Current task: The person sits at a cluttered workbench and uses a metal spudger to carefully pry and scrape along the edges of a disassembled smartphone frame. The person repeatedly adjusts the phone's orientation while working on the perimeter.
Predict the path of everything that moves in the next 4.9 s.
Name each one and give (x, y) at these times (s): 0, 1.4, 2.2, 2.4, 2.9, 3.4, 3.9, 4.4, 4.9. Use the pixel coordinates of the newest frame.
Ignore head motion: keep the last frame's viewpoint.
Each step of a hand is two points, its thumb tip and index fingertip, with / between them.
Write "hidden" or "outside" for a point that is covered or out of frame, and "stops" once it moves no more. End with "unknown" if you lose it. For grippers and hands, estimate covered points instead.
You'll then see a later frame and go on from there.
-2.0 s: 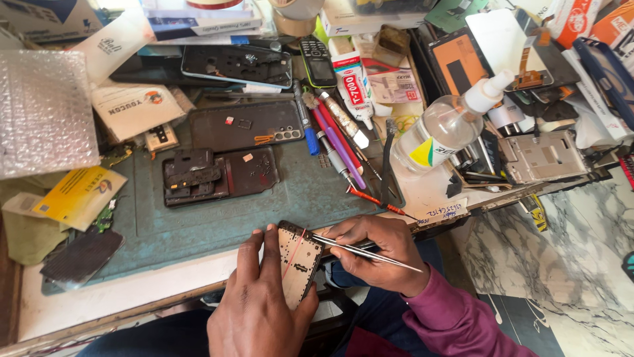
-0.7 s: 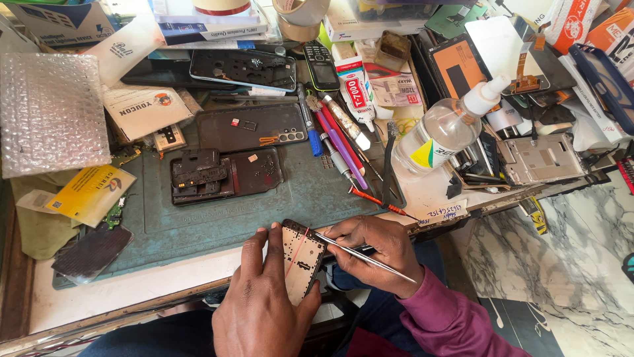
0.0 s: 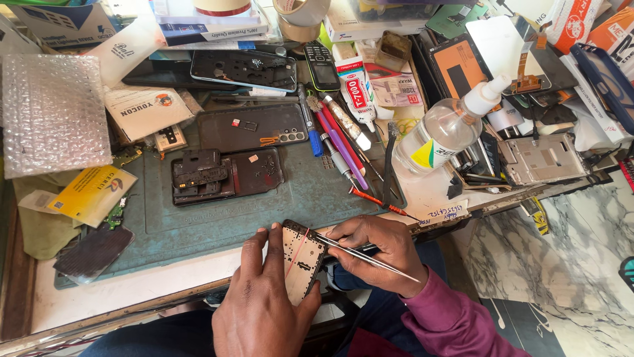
smartphone frame with pink rubber band: (295, 270) (296, 269) (297, 268) (291, 267) (297, 212) (275, 228) stops
metal tweezers: (367, 258) (364, 259) (394, 254) (425, 272) (420, 300) (411, 304) (407, 335) (416, 275) (326, 217)
left hand: (316, 292)/(273, 220) (318, 289)/(273, 218) (317, 286)/(271, 216) (315, 284)/(269, 213) (292, 242)/(291, 187) (339, 311)/(326, 272) (340, 325)/(333, 337) (335, 337)/(333, 313) (345, 350)/(343, 320)
right hand: (333, 255)/(349, 247) (330, 258)/(346, 247) (358, 247)/(370, 246) (390, 264)/(400, 260) (390, 296)/(399, 290) (379, 306)/(392, 296) (373, 343)/(384, 327) (369, 271)/(361, 244) (300, 252)/(301, 201)

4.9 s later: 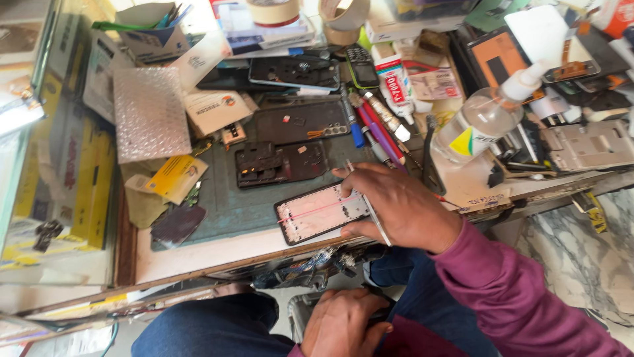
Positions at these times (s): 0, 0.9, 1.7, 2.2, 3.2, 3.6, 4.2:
smartphone frame with pink rubber band: (325, 211) (374, 247) (367, 245) (367, 246) (364, 237) (361, 242) (365, 237)
metal tweezers: (369, 203) (455, 249) (466, 261) (448, 247) (445, 249) (465, 251) (462, 237)
left hand: (386, 333)/(383, 305) (345, 281)/(350, 274) (341, 274)/(345, 268) (346, 281)/(346, 286) (344, 276)/(347, 273) (335, 273)/(338, 265) (337, 259)/(341, 247)
right hand: (345, 235)/(346, 188) (408, 277)/(437, 241) (417, 268)/(446, 250) (417, 244)/(430, 234) (416, 246)/(425, 235) (418, 265)/(439, 231) (417, 265)/(441, 228)

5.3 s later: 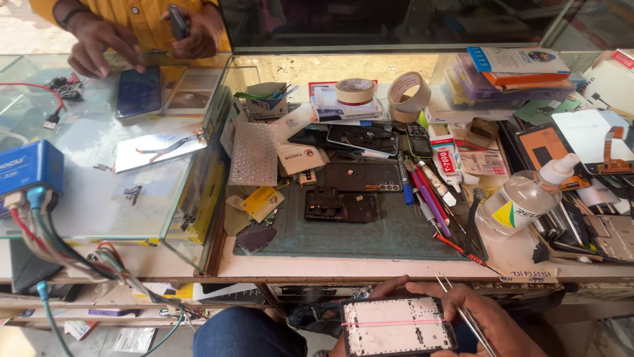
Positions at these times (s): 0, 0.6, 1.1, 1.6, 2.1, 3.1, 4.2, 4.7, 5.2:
smartphone frame with pink rubber band: (396, 325) (388, 330) (358, 330) (357, 330) (353, 326) (351, 322) (358, 323) stops
metal tweezers: (469, 319) (471, 326) (517, 324) (477, 332) (460, 337) (459, 327) (438, 292) (433, 305) (422, 297)
left hand: (408, 335)/(400, 277) (413, 343)/(398, 281) (406, 350)/(376, 284) (410, 342)/(374, 276) (404, 332)/(374, 274) (394, 338)/(372, 276) (401, 313)/(354, 278) (395, 316)/(358, 281) (377, 301)/(358, 277)
right hand: (437, 343)/(454, 319) (432, 351)/(450, 318) (549, 320)/(474, 293) (444, 317)/(433, 293) (427, 324)/(424, 308) (412, 337)/(427, 316) (410, 291)/(413, 283) (402, 296)/(413, 292) (396, 292)/(402, 285)

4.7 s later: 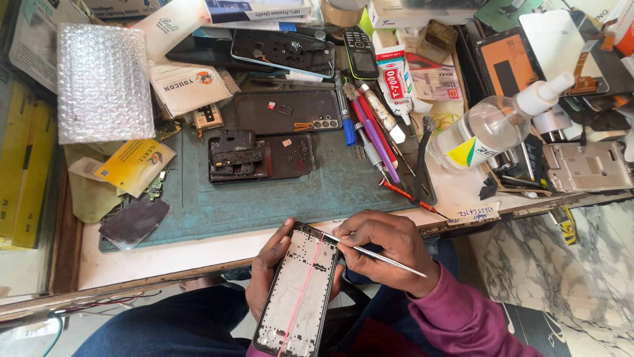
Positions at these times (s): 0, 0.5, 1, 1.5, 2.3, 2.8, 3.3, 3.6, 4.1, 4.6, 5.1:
metal tweezers: (374, 255) (362, 248) (370, 251) (373, 247) (363, 255) (371, 248) (372, 263) (370, 261) (370, 252) stops
left hand: (333, 270)/(289, 238) (313, 260)/(289, 233) (310, 263)/(287, 241) (325, 268)/(281, 242) (334, 273)/(282, 241) (321, 267)/(279, 243) (329, 274)/(285, 241) (323, 269)/(286, 242) (332, 273)/(284, 241) (331, 269)/(284, 240) (323, 267)/(285, 241)
right hand: (341, 250)/(353, 244) (334, 245)/(341, 238) (337, 247)/(351, 242) (336, 245)/(347, 239) (333, 248)/(344, 245) (334, 244)/(347, 237) stops

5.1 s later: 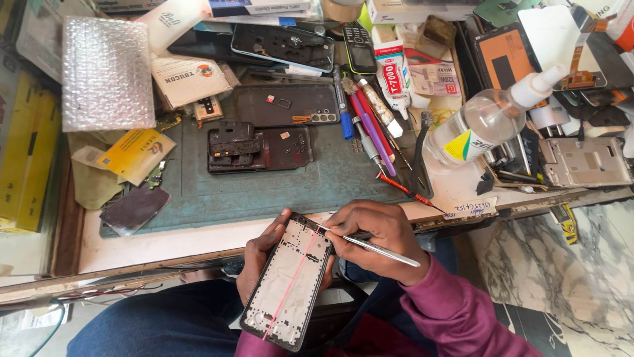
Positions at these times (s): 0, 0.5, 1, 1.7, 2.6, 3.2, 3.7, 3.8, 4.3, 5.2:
metal tweezers: (369, 245) (362, 240) (371, 234) (370, 230) (361, 232) (368, 229) (369, 229) (369, 229) (370, 232) (358, 238)
left hand: (321, 261)/(284, 235) (332, 266)/(285, 234) (332, 267)/(285, 232) (331, 268)/(282, 232) (327, 266)/(282, 231) (331, 264)/(282, 231) (333, 264)/(281, 231) (333, 268)/(282, 231) (332, 267)/(282, 231) (325, 264)/(281, 232)
right hand: (328, 238)/(344, 233) (327, 235)/(337, 228) (331, 236)/(346, 229) (329, 233)/(342, 227) (325, 232)/(337, 226) (326, 233)/(338, 226) (330, 232)/(341, 227) (329, 232)/(341, 227) (329, 233)/(343, 228) (321, 233)/(330, 227)

